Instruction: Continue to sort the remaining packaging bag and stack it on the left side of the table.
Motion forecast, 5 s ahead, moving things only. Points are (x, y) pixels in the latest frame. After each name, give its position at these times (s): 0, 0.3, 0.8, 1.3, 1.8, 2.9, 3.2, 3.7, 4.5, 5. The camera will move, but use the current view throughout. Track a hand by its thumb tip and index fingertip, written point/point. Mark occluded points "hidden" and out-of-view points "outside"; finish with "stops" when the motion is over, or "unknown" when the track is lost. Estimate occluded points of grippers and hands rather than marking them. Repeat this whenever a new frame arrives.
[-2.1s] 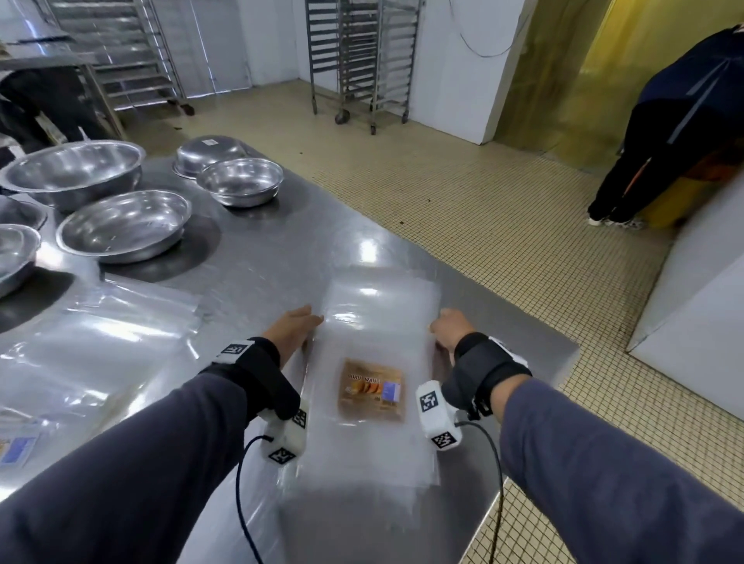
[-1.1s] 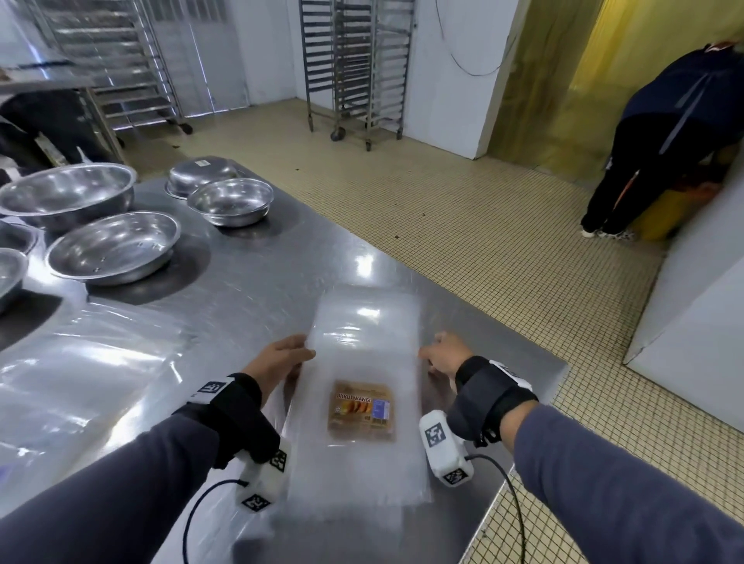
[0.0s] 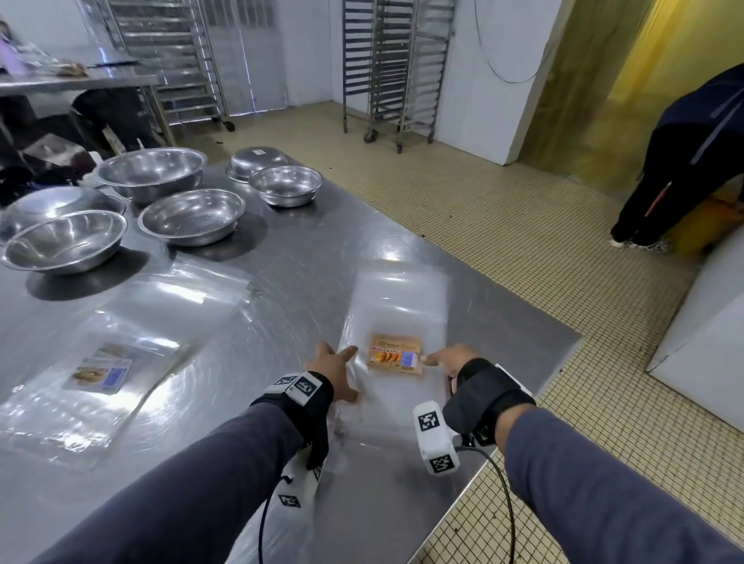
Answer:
stack of clear plastic bags with orange labels: (395, 343) (394, 341) (396, 339) (367, 336) (335, 344) (332, 338) (340, 335) (342, 331) (339, 337) (341, 345)
left hand: (357, 397)/(354, 346) (358, 398)/(352, 345) (361, 397)/(355, 342) (272, 388)/(272, 448) (281, 376)/(267, 404) (275, 395)/(263, 397) (283, 380)/(270, 393) (279, 384)/(265, 391) (279, 394)/(252, 409) (272, 398)/(262, 399)
right hand: (424, 362)/(441, 363) (422, 363)/(436, 363) (411, 373)/(408, 368) (362, 384)/(357, 376) (334, 389)/(339, 399) (367, 364)/(388, 393) (399, 300)/(415, 307) (391, 291)/(419, 281) (392, 293)/(403, 273) (385, 294)/(396, 293)

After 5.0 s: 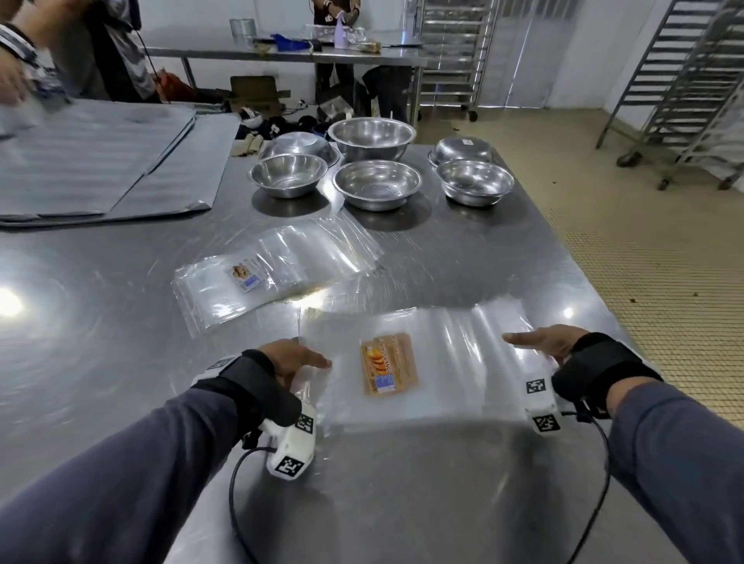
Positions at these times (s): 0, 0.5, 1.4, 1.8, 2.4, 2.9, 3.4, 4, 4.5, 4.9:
stack of clear plastic bags with orange labels: (418, 363) (389, 362) (377, 298) (367, 306) (376, 296) (382, 316) (380, 315) (370, 314) (373, 319) (380, 313)
left hand: (328, 369)/(322, 363) (303, 336)/(285, 340) (292, 290)/(291, 273) (288, 310)/(278, 280) (288, 297)/(273, 265) (291, 330)/(280, 281) (284, 324)/(279, 280) (285, 326)/(282, 310) (291, 320)/(286, 305) (294, 316)/(290, 302)
right hand: (499, 339)/(520, 346) (469, 347)/(499, 353) (465, 302)/(482, 294) (441, 320)/(461, 303) (461, 301)/(474, 299) (467, 327)/(492, 304) (471, 326)/(490, 297) (440, 280)/(468, 244) (351, 314)/(355, 289) (385, 275)/(418, 305)

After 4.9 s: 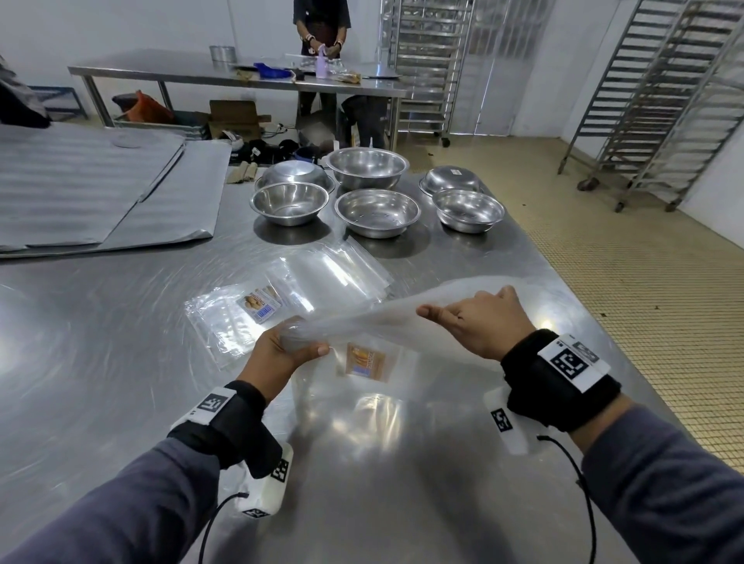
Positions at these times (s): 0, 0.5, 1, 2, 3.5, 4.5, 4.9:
stack of clear plastic bags with orange labels: (413, 343) (418, 342) (400, 351) (333, 386) (366, 297) (358, 312) (358, 317)
left hand: (327, 349)/(323, 335) (329, 348)/(328, 332) (315, 355)/(311, 348) (258, 400)/(239, 399) (273, 331)/(262, 305) (267, 318)/(259, 313) (274, 324)/(258, 291)
right hand: (420, 308)/(445, 334) (459, 348)/(467, 312) (446, 301)/(442, 293) (393, 336)/(432, 302) (440, 301)/(446, 290) (435, 301)/(438, 295) (432, 310)/(435, 302)

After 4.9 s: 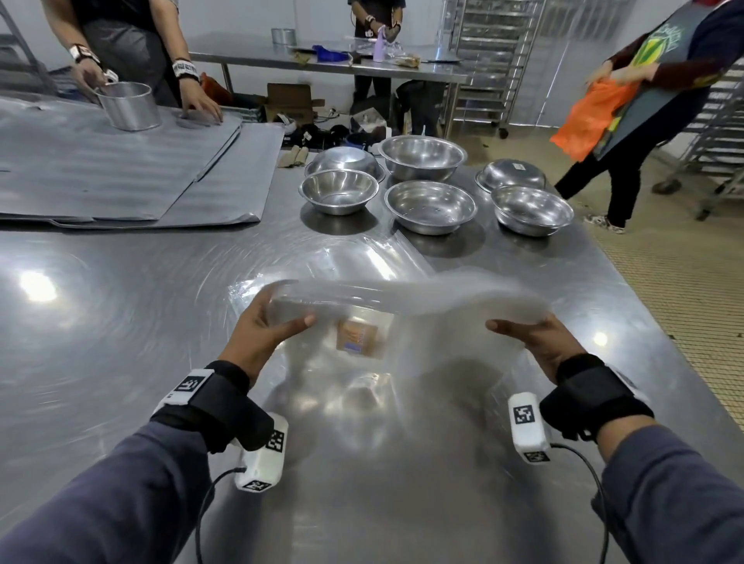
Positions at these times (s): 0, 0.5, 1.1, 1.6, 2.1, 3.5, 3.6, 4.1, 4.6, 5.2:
stack of clear plastic bags with orange labels: (405, 323) (410, 328) (412, 331) (409, 336) (407, 346) (413, 349) (412, 351) (408, 369) stops
left hand: (314, 324)/(300, 286) (325, 343)/(289, 267) (329, 328)/(320, 296) (324, 336)/(320, 292) (320, 334)/(313, 314) (323, 350)/(324, 325) (321, 350)/(324, 327) (326, 369)/(320, 326) (313, 356)/(313, 329) (323, 361)/(325, 339)
right hand: (488, 324)/(491, 315) (481, 323)/(484, 317) (489, 336)/(481, 324) (488, 339)/(484, 324) (476, 331)/(484, 328) (489, 344)/(526, 302) (490, 343)/(532, 295) (319, 360)/(342, 274) (360, 374)/(373, 295) (426, 351)/(434, 310)

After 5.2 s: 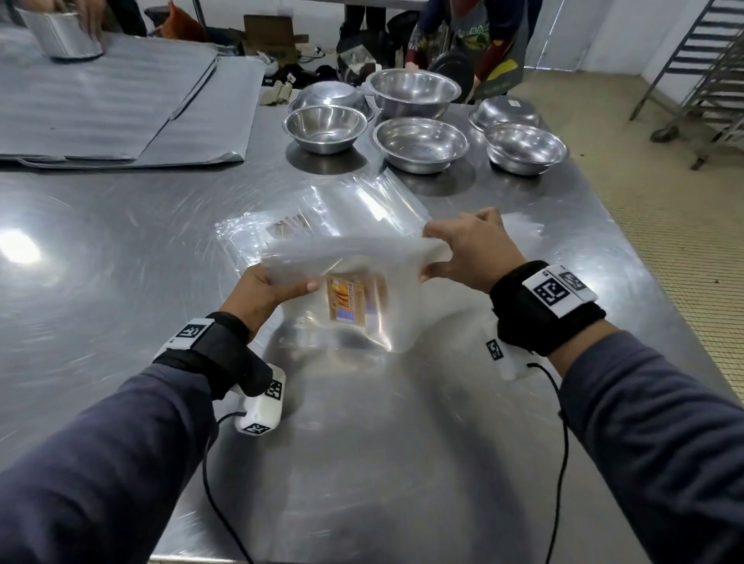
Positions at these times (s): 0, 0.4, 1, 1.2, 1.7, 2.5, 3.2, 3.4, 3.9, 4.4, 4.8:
stack of clear plastic bags with orange labels: (395, 288) (397, 287) (402, 285) (394, 256) (389, 258) (394, 264) (390, 265) (393, 268) (391, 274) (395, 269) (391, 264)
left hand: (313, 287)/(314, 266) (309, 283)/(312, 269) (309, 282)/(310, 272) (304, 260)/(298, 251) (300, 262)/(294, 249) (316, 280)/(291, 245) (298, 273)/(290, 248) (302, 274)/(294, 254) (296, 273)/(301, 265) (293, 261)/(292, 246) (294, 263)/(281, 234)
right hand: (413, 274)/(421, 236) (503, 265)/(516, 246) (477, 273)/(482, 254) (476, 249)/(476, 254) (490, 267)/(468, 241) (470, 283)/(476, 259) (470, 264)/(477, 260) (468, 271)/(478, 257) (468, 270)/(488, 245) (475, 268)/(476, 261) (468, 269)/(478, 249)

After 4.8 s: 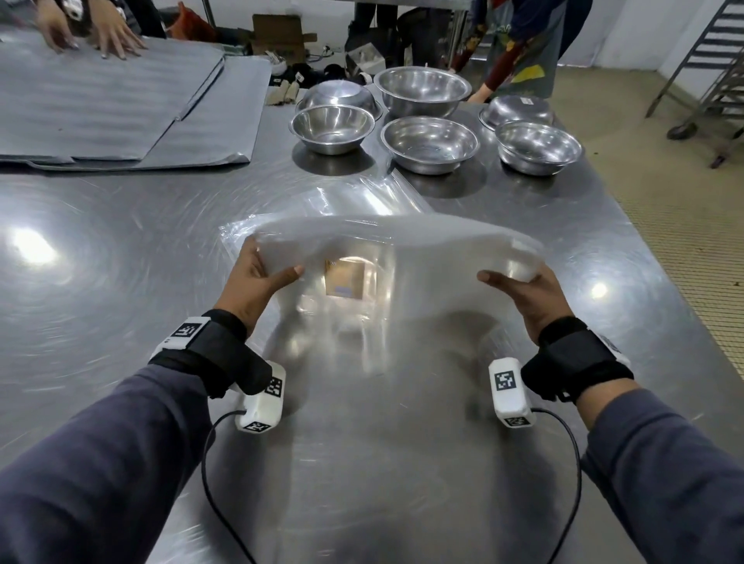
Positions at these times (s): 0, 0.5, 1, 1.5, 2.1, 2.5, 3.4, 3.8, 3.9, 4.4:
left hand: (298, 269)/(285, 239) (299, 267)/(298, 251) (300, 258)/(301, 252) (303, 264)/(305, 257) (299, 267)/(301, 259) stops
right hand: (478, 275)/(489, 255) (472, 270)/(483, 255) (482, 267)/(482, 262) (481, 269)/(486, 262) (478, 273)/(499, 247) (429, 264)/(432, 210) (426, 274)/(439, 232) (468, 266)/(478, 227) (486, 258)/(494, 228) (486, 251)/(512, 201)

